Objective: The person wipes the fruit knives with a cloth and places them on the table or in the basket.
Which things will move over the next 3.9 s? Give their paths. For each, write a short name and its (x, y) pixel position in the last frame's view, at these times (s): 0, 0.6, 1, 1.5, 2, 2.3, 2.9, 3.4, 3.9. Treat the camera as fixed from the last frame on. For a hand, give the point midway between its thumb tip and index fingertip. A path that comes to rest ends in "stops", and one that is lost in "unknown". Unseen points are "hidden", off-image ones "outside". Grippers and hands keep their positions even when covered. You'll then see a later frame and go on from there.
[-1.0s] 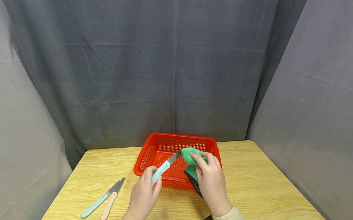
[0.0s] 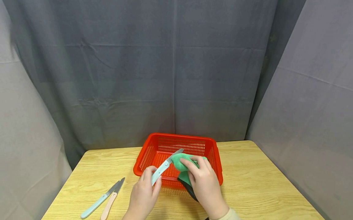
green cloth with black edge: (185, 169) (185, 169) (189, 167) (193, 163) (193, 163) (193, 164) (192, 164) (192, 165) (194, 167)
left hand: (164, 172) (165, 173) (166, 173) (166, 173) (164, 173) (164, 172) (161, 171) (160, 165) (165, 163)
right hand: (190, 163) (191, 163) (195, 160) (200, 158) (200, 157) (200, 158) (199, 158) stops

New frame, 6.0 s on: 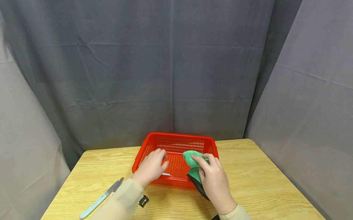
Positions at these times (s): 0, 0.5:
left hand: (172, 160) (164, 158)

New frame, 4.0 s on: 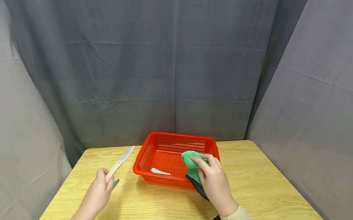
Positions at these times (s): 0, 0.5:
pink-handled fruit knife: (118, 164) (133, 157)
left hand: (118, 173) (133, 165)

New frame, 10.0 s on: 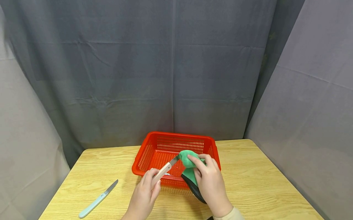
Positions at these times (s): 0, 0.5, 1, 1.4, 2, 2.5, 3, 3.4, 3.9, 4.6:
green cloth with black edge: (190, 167) (191, 165) (188, 167) (186, 169) (184, 172) (185, 172) (190, 168) (193, 165) (188, 168) (181, 173)
right hand: (196, 160) (199, 158) (195, 161) (193, 163) (190, 165) (191, 165) (197, 160) (200, 159) (196, 161) (188, 165)

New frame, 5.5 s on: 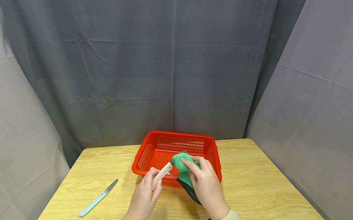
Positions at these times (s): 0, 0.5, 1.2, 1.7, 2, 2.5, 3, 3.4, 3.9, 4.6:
pink-handled fruit knife: (168, 166) (169, 166) (166, 164) (165, 163) (163, 164) (163, 165) (162, 163) (161, 163) (162, 165) (162, 166)
green cloth with black edge: (185, 170) (189, 168) (193, 164) (192, 164) stops
right hand: (190, 164) (195, 161) (200, 158) (198, 159) stops

